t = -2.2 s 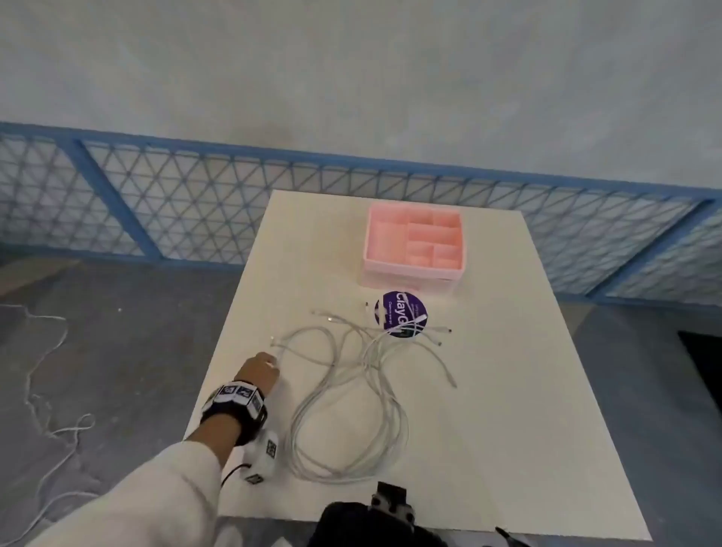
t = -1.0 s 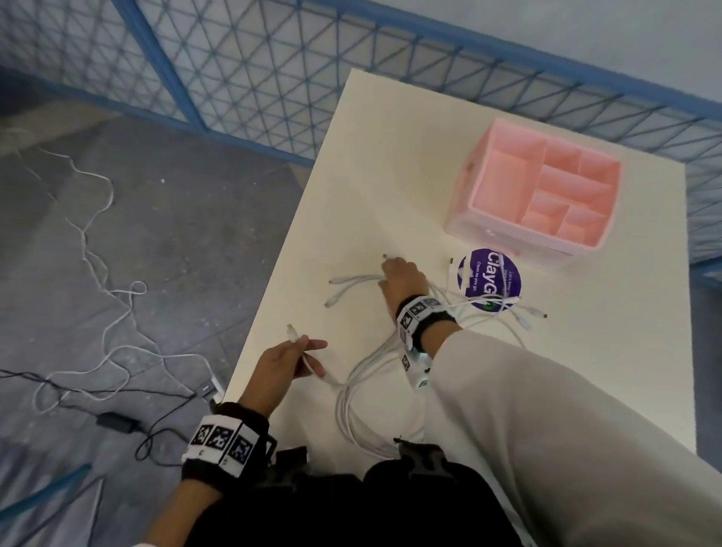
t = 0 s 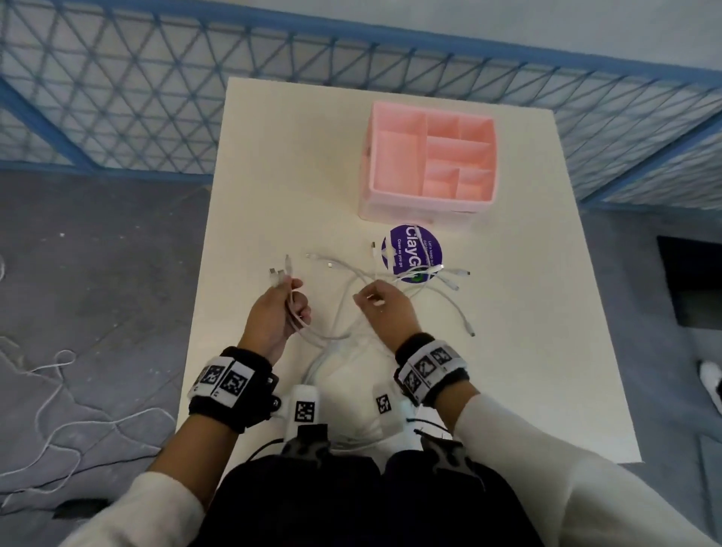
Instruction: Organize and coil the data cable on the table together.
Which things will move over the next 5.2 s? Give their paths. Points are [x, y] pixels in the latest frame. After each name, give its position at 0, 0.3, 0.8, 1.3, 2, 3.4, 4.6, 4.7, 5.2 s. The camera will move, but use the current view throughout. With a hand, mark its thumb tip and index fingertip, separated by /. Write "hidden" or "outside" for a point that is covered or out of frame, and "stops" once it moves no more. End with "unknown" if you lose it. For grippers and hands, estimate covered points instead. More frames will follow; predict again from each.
bunch of white data cables: [350, 338] [341, 341] [339, 345] [378, 345] [358, 346] [419, 327] [428, 347] [433, 353] [424, 369]
left hand: [289, 275]/[304, 285] [265, 289]/[281, 298] [244, 279]/[257, 288] [367, 265]/[378, 264] [347, 251]/[363, 253] [444, 211]/[461, 203] [448, 243]/[467, 225] [455, 242]/[474, 216] [381, 193]/[393, 186]
right hand: [355, 297]/[358, 302] [347, 263]/[348, 253] [378, 252]/[379, 246] [389, 272]/[389, 262] [339, 263]/[351, 256] [435, 246]/[418, 256] [427, 270]/[415, 295] [422, 268]/[415, 305] [398, 288]/[410, 320]

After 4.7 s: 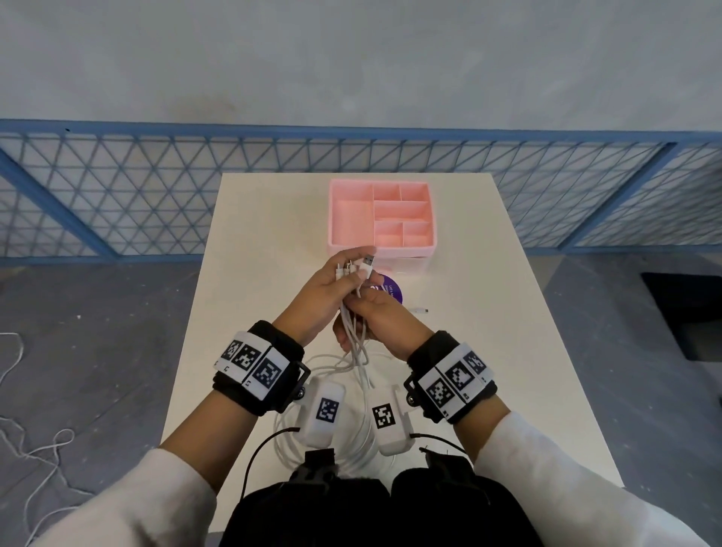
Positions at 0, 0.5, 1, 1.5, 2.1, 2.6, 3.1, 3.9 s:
bunch of white data cables: [357, 359] [350, 373] [375, 312] [362, 346] [349, 350] [349, 346] [353, 349] [324, 372]
left hand: [363, 268]/[376, 247] [306, 237]/[312, 231] [206, 235]/[207, 224] [202, 242]/[203, 237] [202, 233]/[198, 221] [194, 241]/[188, 228] [205, 251]/[193, 239] [292, 223]/[302, 245]
right hand: [344, 291]/[338, 320] [326, 309]/[337, 333] [393, 253]/[406, 257] [398, 319]/[392, 319] [442, 301]/[438, 290] [467, 298]/[462, 313] [505, 321]/[471, 337] [287, 326]/[291, 331]

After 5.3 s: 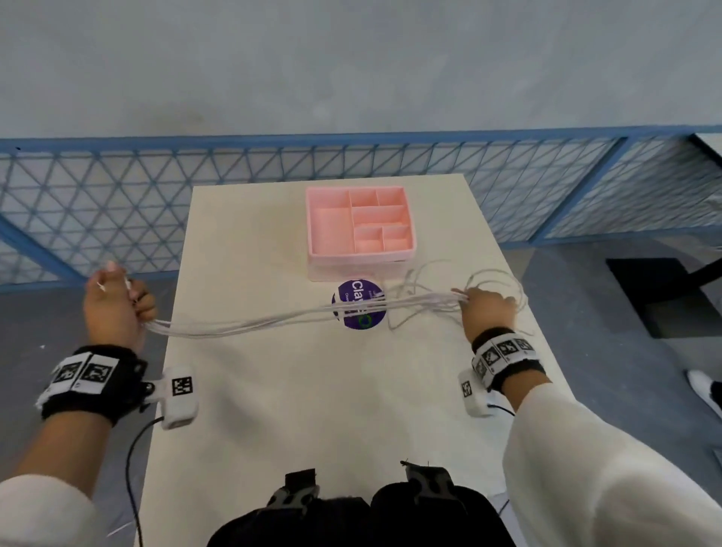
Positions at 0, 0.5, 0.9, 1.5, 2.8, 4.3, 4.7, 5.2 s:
bunch of white data cables: [338, 308] [361, 350] [352, 345] [329, 305] [299, 339] [286, 339] [283, 360] [311, 351]
left hand: [108, 261]/[123, 281] [212, 248]/[204, 247] [352, 366]/[345, 339] [286, 307]/[290, 302] [260, 334]/[266, 335] [253, 342]/[256, 342] [249, 373]/[249, 360] [294, 283]/[290, 278]
right hand: [467, 299]/[467, 301] [402, 338]/[406, 343] [353, 345]/[358, 346] [418, 316]/[407, 297] [360, 341]/[360, 347] [348, 295]/[349, 308] [358, 250]/[348, 255] [334, 329]/[313, 321]

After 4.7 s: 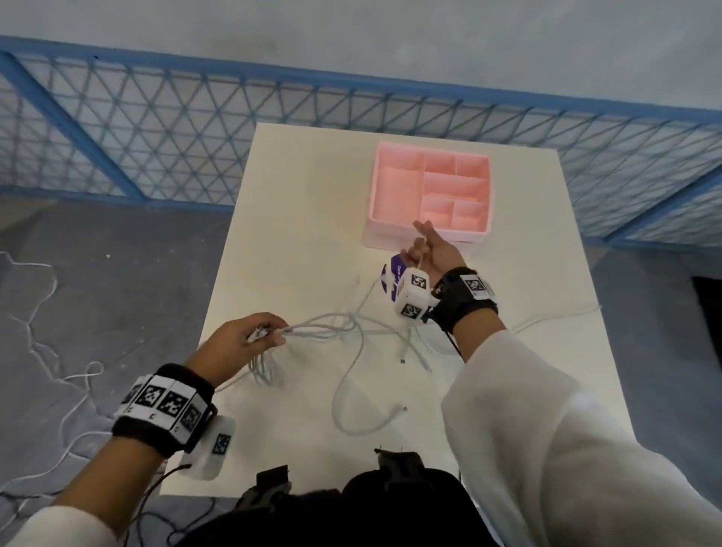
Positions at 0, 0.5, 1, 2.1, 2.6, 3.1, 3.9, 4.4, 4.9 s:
bunch of white data cables: [327, 329] [358, 328] [358, 321] [365, 356] [348, 319] [352, 323] [355, 348] [315, 306] [332, 295]
left hand: [293, 339]/[294, 324] [354, 252]/[349, 244] [326, 227]/[334, 223] [343, 254]/[395, 263] [309, 194]/[314, 231] [278, 215]/[271, 247] [398, 340]/[362, 356] [325, 324]/[282, 337] [345, 258]/[346, 296]
right hand: [426, 225]/[413, 228] [388, 311]/[367, 297] [394, 357]/[373, 353] [349, 274]/[349, 297] [342, 322]/[361, 344] [392, 333]/[405, 343] [366, 331]/[382, 312] [420, 273]/[434, 276] [359, 286]/[347, 271]

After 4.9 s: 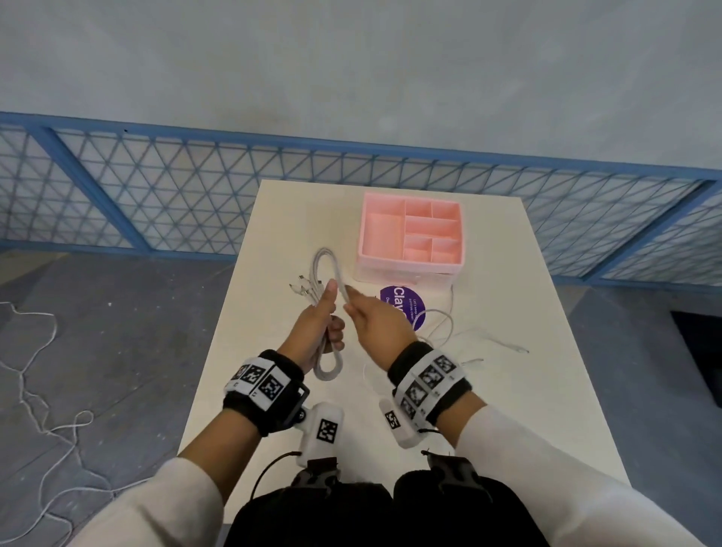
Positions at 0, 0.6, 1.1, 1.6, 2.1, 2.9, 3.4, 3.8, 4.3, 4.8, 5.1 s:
bunch of white data cables: [327, 310] [328, 314] [292, 299] [317, 273] [352, 304] [347, 334] [310, 328] [336, 327] [361, 327] [411, 340] [436, 350]
left hand: [337, 278]/[339, 311] [337, 291]/[340, 317] [277, 262]/[289, 282] [324, 255]/[324, 265] [365, 286]/[364, 307] [365, 346]/[369, 343] [324, 327]/[330, 334] [344, 311]/[345, 320] [362, 319]/[387, 321] [408, 325]/[434, 325] [442, 350]/[454, 356]
right hand: [349, 302]/[339, 291] [351, 331]/[357, 279] [387, 323]/[391, 331] [357, 363]/[372, 359] [348, 345]/[392, 323] [386, 330]/[398, 335] [407, 309]/[416, 321] [368, 308]/[357, 284] [371, 325]/[357, 294] [402, 369]/[423, 317] [433, 377]/[438, 331]

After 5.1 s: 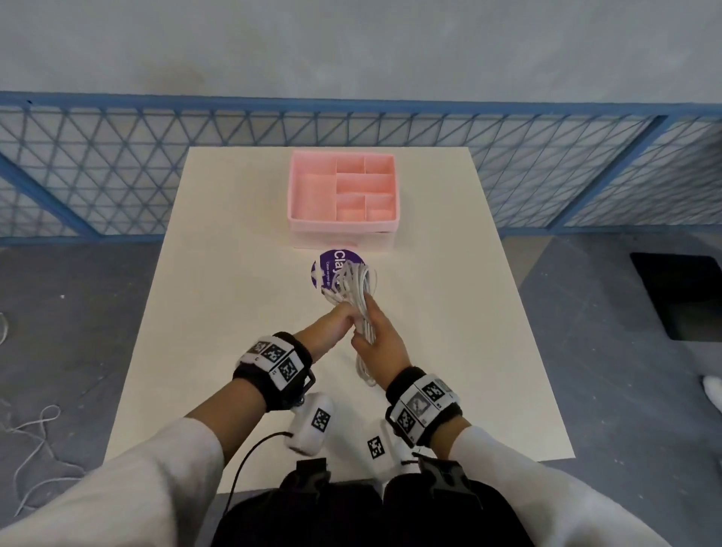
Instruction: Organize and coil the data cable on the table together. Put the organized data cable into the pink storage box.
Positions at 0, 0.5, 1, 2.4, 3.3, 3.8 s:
bunch of white data cables: [359, 310] [396, 296] [387, 274] [330, 257] [323, 260] [328, 265]
translucent plastic drawer: [343, 238] [340, 237] [337, 248] [343, 263] stops
left hand: [363, 309]/[378, 314] [337, 246]/[343, 253] [347, 261]/[350, 264] [348, 287]/[349, 294] stops
right hand: [356, 337]/[362, 291] [395, 320]/[403, 282] [389, 297]/[393, 260] [344, 272]/[339, 244] [343, 276]/[330, 245] [334, 247]/[339, 243]

